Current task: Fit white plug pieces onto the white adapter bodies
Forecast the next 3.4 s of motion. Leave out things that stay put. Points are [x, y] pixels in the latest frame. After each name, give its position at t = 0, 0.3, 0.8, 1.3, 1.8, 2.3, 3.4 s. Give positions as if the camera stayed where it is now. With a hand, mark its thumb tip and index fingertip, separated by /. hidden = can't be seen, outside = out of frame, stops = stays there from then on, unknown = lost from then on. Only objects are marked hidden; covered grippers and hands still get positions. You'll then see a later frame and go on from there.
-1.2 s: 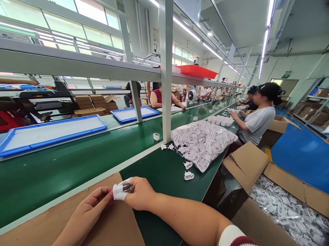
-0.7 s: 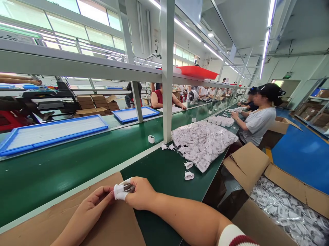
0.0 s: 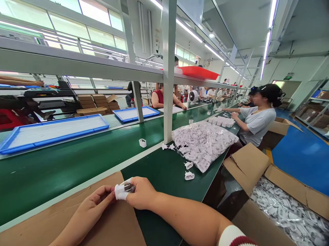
white adapter body: [142, 143] [142, 143] [142, 143] [142, 143] [142, 143] [107, 164] [99, 220]
white plug piece: [120, 192] [119, 191] [118, 193] [122, 183] [131, 182] [140, 171] [139, 188]
left hand: [119, 190]/[118, 192] [119, 190]/[117, 192] [120, 191]/[117, 194] [120, 190]/[118, 191] [115, 165]/[108, 164] [115, 164]/[111, 160] [115, 216]/[112, 216]
right hand: [113, 203]/[116, 190] [112, 199]/[115, 189] [112, 200]/[115, 189] [120, 187]/[124, 180] [131, 187]/[128, 183] [130, 176]/[132, 174] [120, 205]/[105, 213]

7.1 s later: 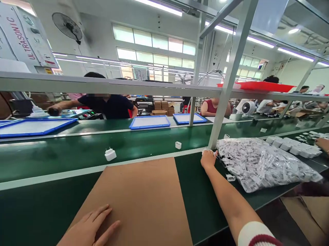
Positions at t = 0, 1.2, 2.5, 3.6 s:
white adapter body: [178, 145] [161, 168] [172, 184] [168, 184]
white plug piece: [208, 152] [175, 176] [158, 183] [159, 181]
right hand: [204, 155]/[202, 151] [178, 174]/[174, 169] [159, 183]/[152, 182] [165, 183]/[164, 170]

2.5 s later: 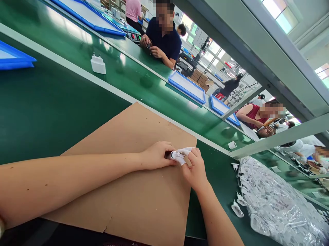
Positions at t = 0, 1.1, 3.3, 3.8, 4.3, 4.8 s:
white adapter body: [173, 156] [169, 153] [149, 98] stops
white plug piece: [178, 156] [178, 154] hidden [152, 92] stops
white adapter body: [232, 145] [232, 145] [229, 142] [207, 171] [183, 163] [174, 161]
white plug piece: [237, 209] [237, 209] [217, 170] [218, 165] [188, 161] [180, 161]
left hand: [178, 164]/[174, 161] [179, 163]/[175, 161] [206, 134]/[202, 132] [184, 167]/[183, 158] [182, 164]/[179, 161] [180, 164]/[177, 163]
right hand: [181, 158]/[176, 153] [186, 163]/[192, 150] [203, 162]/[208, 153] [208, 159]/[203, 156] [191, 163]/[182, 159] [191, 162]/[184, 163]

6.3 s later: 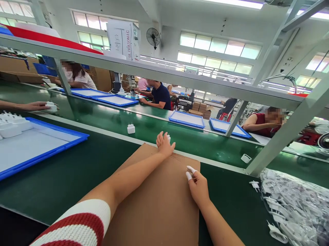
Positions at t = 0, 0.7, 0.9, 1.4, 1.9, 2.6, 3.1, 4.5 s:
white adapter body: [168, 139] [142, 133] stops
white plug piece: [169, 137] [141, 129] stops
white adapter body: [246, 159] [246, 159] [246, 159] [246, 159] [246, 159] [246, 159] [246, 159] [190, 165]
white plug piece: [255, 185] [255, 185] [255, 185] [255, 185] [255, 185] [231, 168] [182, 180] [201, 170]
left hand: [174, 144]/[170, 136] [189, 185]/[191, 180] [188, 184]/[190, 179] [186, 183]/[190, 179] [184, 173]/[184, 174] [184, 174]/[184, 174] [182, 172]/[182, 170] [189, 168]/[191, 157]
right hand: [186, 174]/[186, 167] [189, 172]/[187, 167] [190, 170]/[187, 170] [192, 171]/[187, 171] [208, 168]/[203, 171] [228, 170]/[231, 166] [181, 184]/[183, 179] [199, 167]/[197, 166]

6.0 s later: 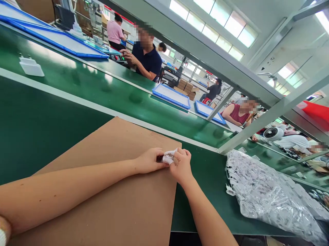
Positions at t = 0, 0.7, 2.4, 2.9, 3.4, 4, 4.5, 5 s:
white adapter body: [167, 159] [167, 126] hidden hidden hidden [91, 87] stops
white plug piece: [170, 156] [167, 124] hidden hidden hidden [89, 79] stops
left hand: [170, 164]/[165, 163] [166, 129]/[164, 126] [169, 159]/[169, 156] unknown
right hand: [173, 163]/[168, 160] [170, 154]/[173, 143] [166, 166]/[164, 146] [169, 168]/[165, 145] [171, 164]/[167, 145] [170, 165]/[169, 147] [172, 165]/[169, 145] [171, 165]/[168, 144]

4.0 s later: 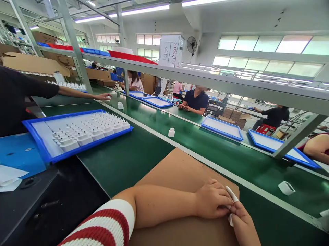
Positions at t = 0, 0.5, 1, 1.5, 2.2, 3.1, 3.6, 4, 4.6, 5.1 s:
white adapter body: [286, 188] [286, 188] [286, 188] [286, 188] [286, 188] [286, 188] [223, 154] [218, 194] [219, 202] [220, 203]
white plug piece: hidden hidden hidden hidden hidden outside [303, 237] [255, 197] [237, 206] [228, 201]
left hand: [229, 212]/[232, 206] [231, 207]/[235, 205] [229, 204]/[237, 206] [227, 201]/[234, 203] [222, 195]/[224, 191] [227, 170]/[222, 161] [230, 158]/[227, 156] [231, 202]/[233, 196] [226, 208]/[228, 202] [228, 210]/[223, 207]
right hand: [227, 213]/[223, 187] [230, 215]/[223, 184] [229, 214]/[222, 182] [234, 215]/[225, 184] [288, 232]/[315, 235] outside [304, 244]/[296, 227] [257, 198]/[258, 186] [234, 207]/[235, 202] [230, 203]/[224, 197]

